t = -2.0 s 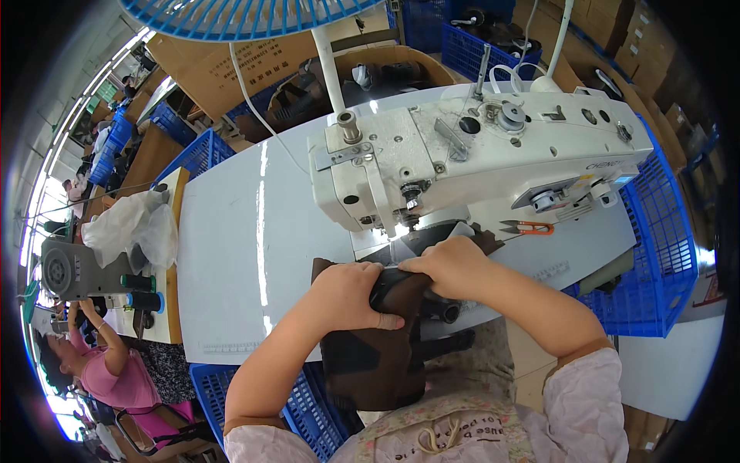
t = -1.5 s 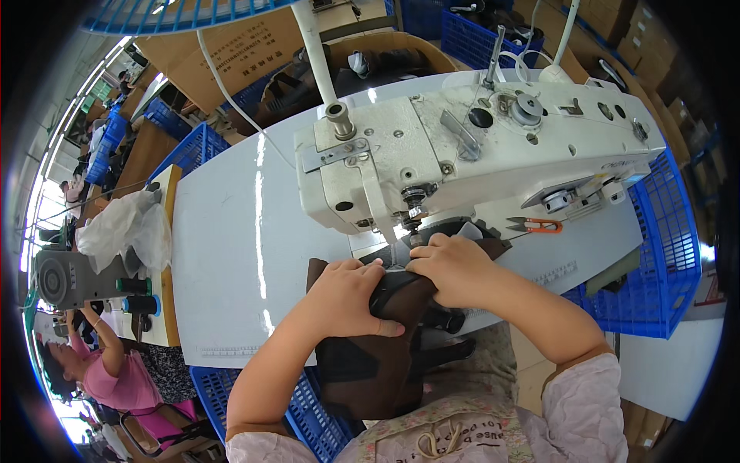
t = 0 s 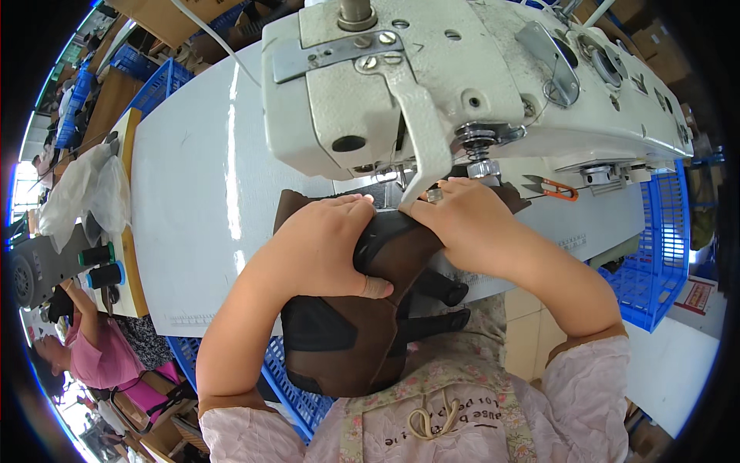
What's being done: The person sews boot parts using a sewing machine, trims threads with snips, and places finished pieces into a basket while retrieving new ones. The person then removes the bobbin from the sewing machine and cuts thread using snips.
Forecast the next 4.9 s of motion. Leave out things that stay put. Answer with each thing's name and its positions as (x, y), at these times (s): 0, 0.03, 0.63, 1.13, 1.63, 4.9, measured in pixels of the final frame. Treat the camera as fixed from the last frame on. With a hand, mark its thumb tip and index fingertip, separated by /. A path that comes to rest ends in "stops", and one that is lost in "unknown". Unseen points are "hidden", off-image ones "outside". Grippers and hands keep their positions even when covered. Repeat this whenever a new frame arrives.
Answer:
left hand: (381, 288)/(362, 220) (380, 289)/(365, 216) (378, 280)/(350, 224) (371, 273)/(345, 217) (370, 277)/(359, 205) (380, 263)/(352, 206)
right hand: (446, 235)/(416, 214) (446, 234)/(417, 213) (439, 226)/(414, 211) (434, 218)/(404, 203) (435, 222)/(403, 201) unknown

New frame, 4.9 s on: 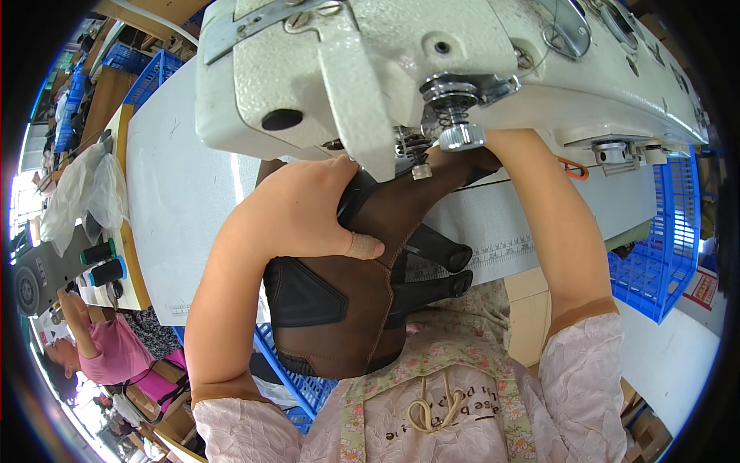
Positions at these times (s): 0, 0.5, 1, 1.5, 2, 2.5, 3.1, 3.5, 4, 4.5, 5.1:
brown and black boot upper: (364, 269) (363, 271) (363, 271) (363, 266) (349, 271) (357, 277) (359, 260) (363, 256) (363, 258) (359, 250) (341, 286)
left hand: (370, 247)/(341, 186) (371, 249)/(341, 187) (369, 247)/(356, 174) (372, 245)/(354, 177) (379, 253)/(353, 189) (374, 266)/(337, 192) (383, 236)/(341, 187) (384, 233)/(337, 186) (386, 235)/(335, 184) (383, 229)/(331, 182) (301, 262)/(243, 208)

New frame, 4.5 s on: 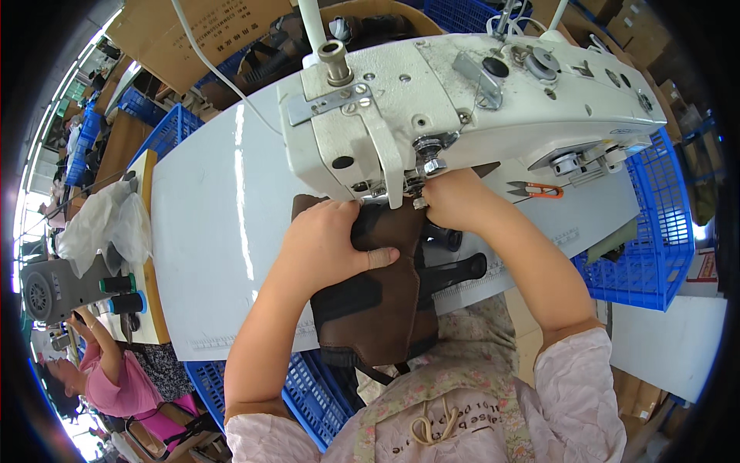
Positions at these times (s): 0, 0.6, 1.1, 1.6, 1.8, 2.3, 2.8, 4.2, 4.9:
brown and black boot upper: (376, 278) (363, 302) (359, 314) (365, 348) (367, 356) (359, 382) (298, 361) (206, 246) (206, 246)
left hand: (395, 256)/(351, 223) (330, 285)/(282, 240) (313, 294)/(262, 251) (318, 370)/(251, 306) (315, 383)/(247, 318) (293, 417)/(241, 344) (230, 402)/(186, 338) (349, 323)/(335, 295) (349, 322)/(335, 294)
right hand: (432, 207)/(431, 202) (415, 277)/(391, 256) (416, 301)/(396, 274) (401, 301)/(400, 286) (407, 284)/(411, 276) (554, 202)/(555, 202) (632, 251)/(621, 249) (348, 255)/(342, 246) (321, 243)/(316, 239)

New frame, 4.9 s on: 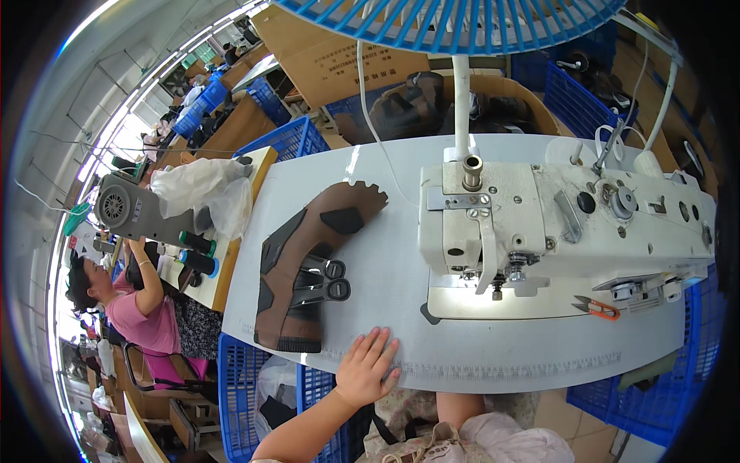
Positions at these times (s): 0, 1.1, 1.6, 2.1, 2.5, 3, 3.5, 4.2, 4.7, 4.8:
metal bobbin case: hidden (454, 425) (443, 430) (439, 438) (444, 423) (502, 378) (517, 343) stops
metal bobbin with black thread: hidden hidden hidden hidden (436, 418) (361, 375) (349, 388) (390, 401) stops
left hand: (396, 369)/(396, 342) (423, 395)/(426, 385) (437, 429)/(453, 415) (429, 434)/(449, 422) (428, 421)/(445, 407) (344, 380)/(365, 367) (340, 401)/(347, 377) (387, 413)/(388, 389) stops
right hand: (399, 294)/(395, 288) (465, 425)/(468, 417) (454, 432)/(459, 422) (449, 444)/(440, 430) (451, 435)/(446, 420) (501, 387)/(509, 369) (509, 348)/(506, 321) (426, 406)/(424, 403) (541, 400)/(532, 401) (568, 398)/(554, 403)

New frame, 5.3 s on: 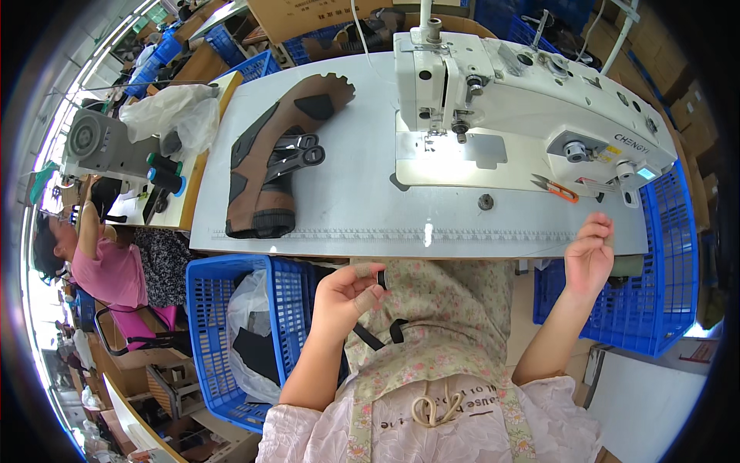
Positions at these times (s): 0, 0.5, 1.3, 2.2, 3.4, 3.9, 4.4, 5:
metal bobbin with black thread: (382, 279) (376, 283) (409, 291) (402, 288) (401, 293) (381, 278) (354, 280) (396, 297)
left hand: (380, 291)/(378, 267) (375, 294)/(376, 269) (402, 305)/(405, 279) (400, 303)/(399, 276) (395, 303)/(403, 280) (378, 288)/(375, 264) (355, 290)/(351, 269) (396, 312)/(396, 284)
right hand: (611, 224)/(609, 225) (644, 248)/(641, 242) (452, 300)/(445, 244) (537, 241)/(527, 243) (618, 248)/(614, 244) (660, 273)/(654, 265) (678, 284)/(673, 277) (428, 298)/(420, 296)

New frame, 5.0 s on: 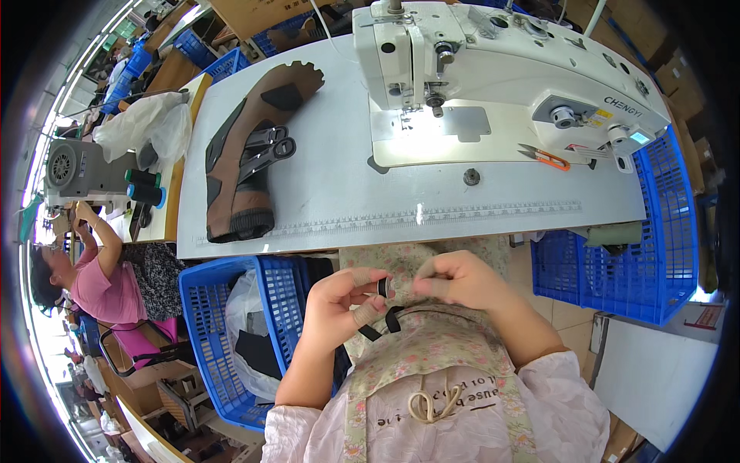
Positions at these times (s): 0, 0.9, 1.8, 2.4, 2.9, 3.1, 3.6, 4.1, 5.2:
orange thread snips: (546, 157) (546, 157) (546, 157) (546, 157) (546, 157) (546, 157) (539, 153) (517, 198) (446, 291)
metal bobbin with black thread: (384, 287) (369, 272) (327, 275) (385, 316) (430, 308) (425, 302) (396, 282) (373, 268) (380, 313)
left hand: (386, 302)/(383, 272) (370, 285)/(364, 261) (325, 286)/(319, 262) (376, 320)/(385, 306) (420, 312)/(430, 298) (415, 304)/(426, 292) (378, 284)/(393, 272) (354, 272)/(375, 263) (361, 320)/(379, 297)
right hand: (418, 285)/(410, 282) (593, 230)/(587, 234) (622, 260)/(619, 261) (433, 300)/(426, 302) (430, 280)/(417, 280) (442, 280)/(426, 281) (537, 162)/(540, 148) (511, 205)/(507, 194) (450, 309)/(445, 277)

